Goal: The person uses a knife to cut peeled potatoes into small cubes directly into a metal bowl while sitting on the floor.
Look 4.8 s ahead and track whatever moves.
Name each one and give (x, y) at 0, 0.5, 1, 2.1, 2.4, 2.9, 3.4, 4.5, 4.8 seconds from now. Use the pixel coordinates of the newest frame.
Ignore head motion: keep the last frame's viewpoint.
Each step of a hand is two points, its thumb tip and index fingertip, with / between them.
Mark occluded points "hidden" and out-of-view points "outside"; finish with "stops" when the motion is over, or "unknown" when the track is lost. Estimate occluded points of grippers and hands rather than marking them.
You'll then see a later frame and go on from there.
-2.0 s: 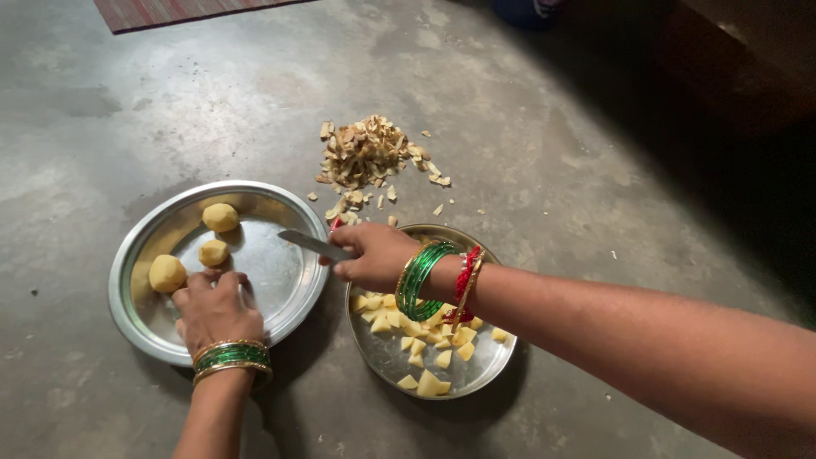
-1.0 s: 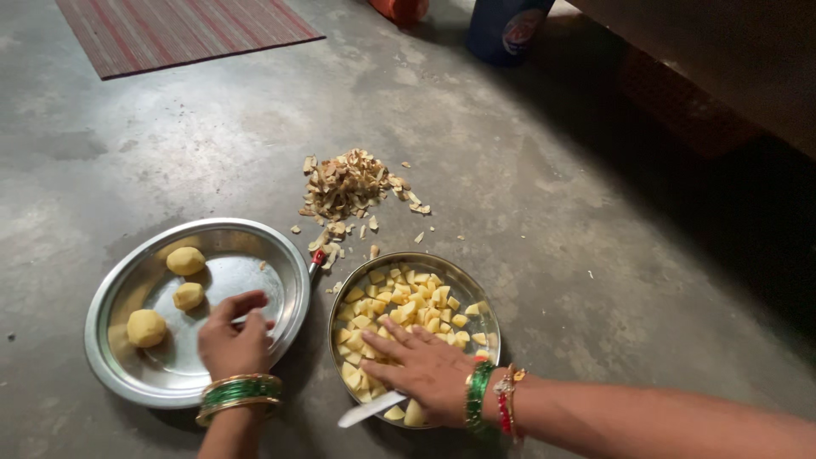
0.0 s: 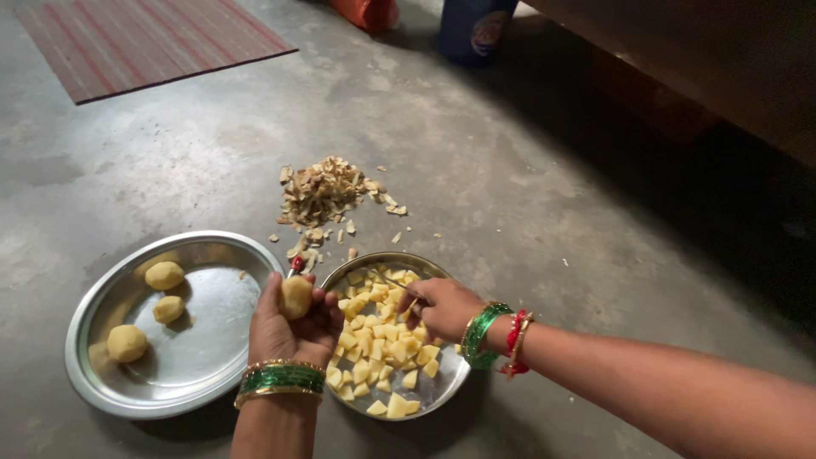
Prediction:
kitchen knife with red handle: (400, 287) (377, 295) (354, 304) (367, 249) (365, 252) (326, 269) hidden (395, 231) (379, 243)
peeled potato: (296, 297) (326, 310) (325, 315) (343, 290) (345, 281) (345, 292) (353, 275) (328, 273) (332, 274)
left hand: (272, 270)/(304, 278) (305, 293)/(325, 288) (308, 296)/(320, 283) (326, 250)/(337, 252) (323, 249)/(343, 249) (345, 266)/(332, 239) (319, 241)/(317, 215) (321, 255)/(322, 238) (322, 249)/(331, 237)
right hand: (420, 311)/(403, 313) (396, 308)/(376, 300) (381, 314)/(347, 295) (348, 270)/(374, 272) (339, 301)/(369, 279) (337, 324)/(363, 303) (354, 291)/(379, 331) (387, 219)/(411, 269) (357, 279)/(381, 284)

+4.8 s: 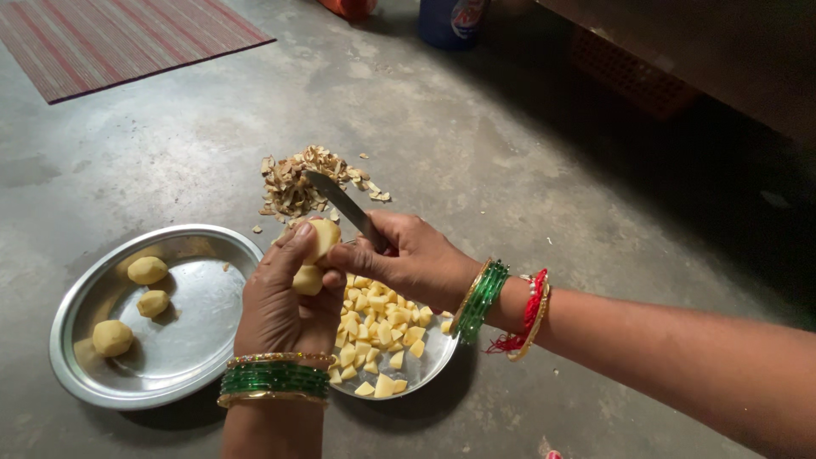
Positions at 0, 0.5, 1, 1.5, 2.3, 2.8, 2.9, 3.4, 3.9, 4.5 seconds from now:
kitchen knife with red handle: (360, 219) (357, 218) (356, 217) (358, 217) (353, 223) (351, 223) (350, 224) (349, 228) (351, 232) (355, 241)
peeled potato: (315, 254) (328, 257) (329, 254) (329, 252) (330, 254) (336, 251) (336, 251) (331, 244) (332, 244) (330, 238)
left hand: (303, 228)/(312, 217) (320, 223)/(331, 220) (317, 219)/(331, 217) (312, 218)/(325, 215) (317, 220)/(329, 223) (317, 222)/(338, 211) (320, 224)/(343, 212) (311, 221)/(330, 203) (313, 223)/(331, 202) (323, 225)/(331, 192)
right hand: (338, 254)/(364, 261) (331, 273)/(354, 254) (331, 273)/(374, 260) (329, 273)/(369, 256) (326, 287)/(383, 263) (329, 282)/(371, 267) (327, 279)/(374, 268) (321, 274)/(364, 276) (324, 275)/(367, 282) (336, 259)/(343, 282)

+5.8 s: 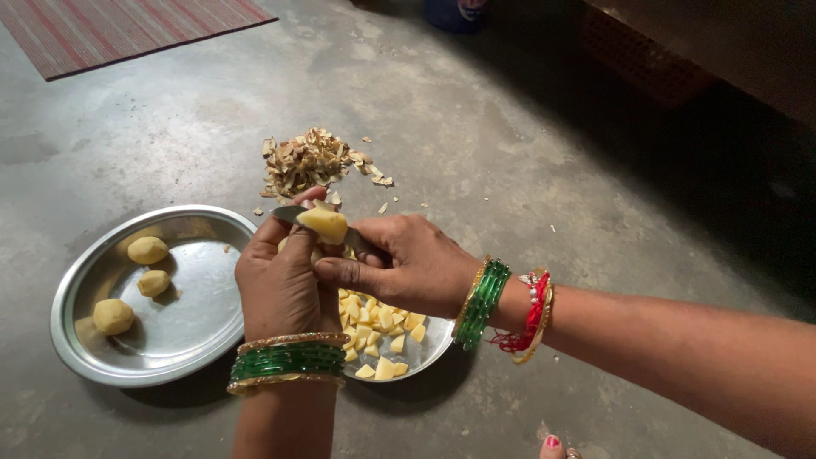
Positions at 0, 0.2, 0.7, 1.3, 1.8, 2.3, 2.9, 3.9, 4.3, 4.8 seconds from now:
kitchen knife with red handle: (352, 238) (343, 241) (349, 229) (344, 206) (343, 212) (331, 224) (326, 229) (327, 237) (327, 248) (336, 228)
peeled potato: (320, 228) (313, 234) (326, 219) (312, 221) (315, 218) (320, 217) (316, 218) (316, 226) (313, 219) (306, 218)
left hand: (315, 208)/(318, 188) (297, 205)/(309, 200) (306, 212)/(312, 181) (329, 218)/(316, 184) (336, 221)/(322, 181) (337, 228)/(328, 186) (332, 226)/(320, 183) (328, 228)/(320, 189) (320, 216)/(311, 186) (318, 212)/(305, 183)
right hand: (322, 276)/(353, 280) (316, 278)/(360, 286) (328, 242)/(332, 268) (345, 215)/(346, 262) (341, 222)/(339, 268) (343, 232)/(359, 281) (339, 233)/(380, 279) (336, 244)/(379, 285) (331, 262)/(350, 302) (328, 257)/(323, 277)

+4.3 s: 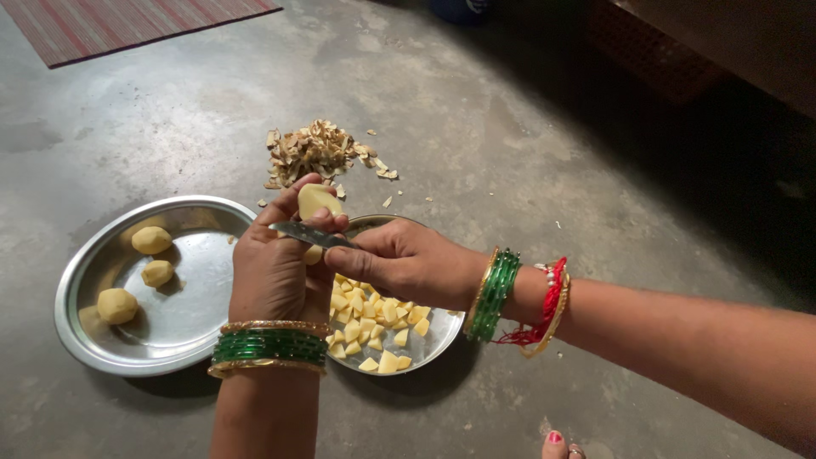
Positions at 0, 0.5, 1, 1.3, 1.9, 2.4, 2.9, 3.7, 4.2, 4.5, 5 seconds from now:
kitchen knife with red handle: (331, 241) (341, 221) (331, 221) (368, 181) (383, 179) (382, 180) (344, 242) (336, 349) (335, 351) (329, 304) (338, 254)
peeled potato: (318, 212) (311, 211) (302, 217) (319, 208) (323, 209) (330, 216) (276, 209) (206, 220) (302, 244) (252, 239) (217, 276)
left hand: (325, 209)/(316, 179) (324, 205)/(310, 175) (292, 196)/(290, 181) (314, 189)/(319, 175) (322, 198)/(325, 178) (333, 199)/(335, 187) (267, 181)/(275, 166) (189, 189)/(196, 175) (327, 234)/(314, 222) (275, 215)/(274, 212) (221, 241)/(226, 229)
right hand: (336, 255)/(355, 296) (333, 250)/(327, 270) (312, 273)/(334, 265) (339, 210)/(350, 206) (349, 204)/(356, 202) (348, 214)/(357, 200) (334, 291)/(336, 285) (335, 388)/(326, 385) (337, 381)/(350, 373) (338, 330)/(331, 325) (322, 282)/(327, 284)

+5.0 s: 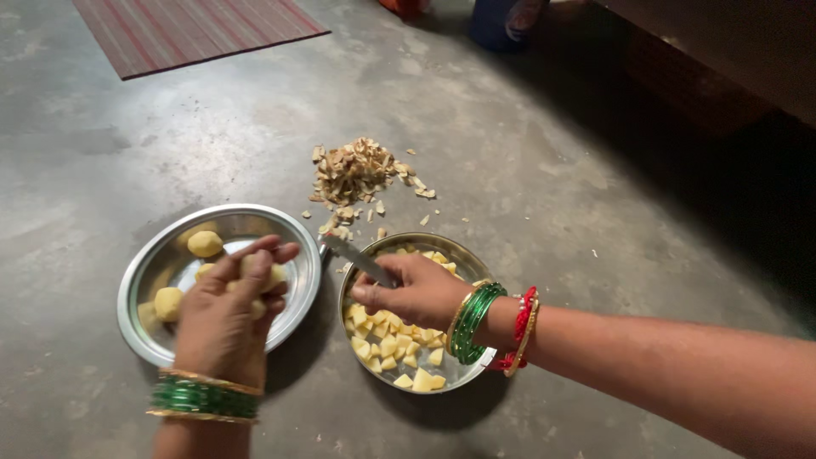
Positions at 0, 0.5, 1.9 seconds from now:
kitchen knife with red handle: (371, 268) (364, 234) (357, 230)
peeled potato: (259, 283) (331, 266) (330, 266)
left hand: (265, 251)/(269, 239) (334, 250)/(339, 237) (352, 243)/(344, 238)
right hand: (355, 295)/(359, 296) (340, 258)/(328, 246) (370, 238)/(390, 291)

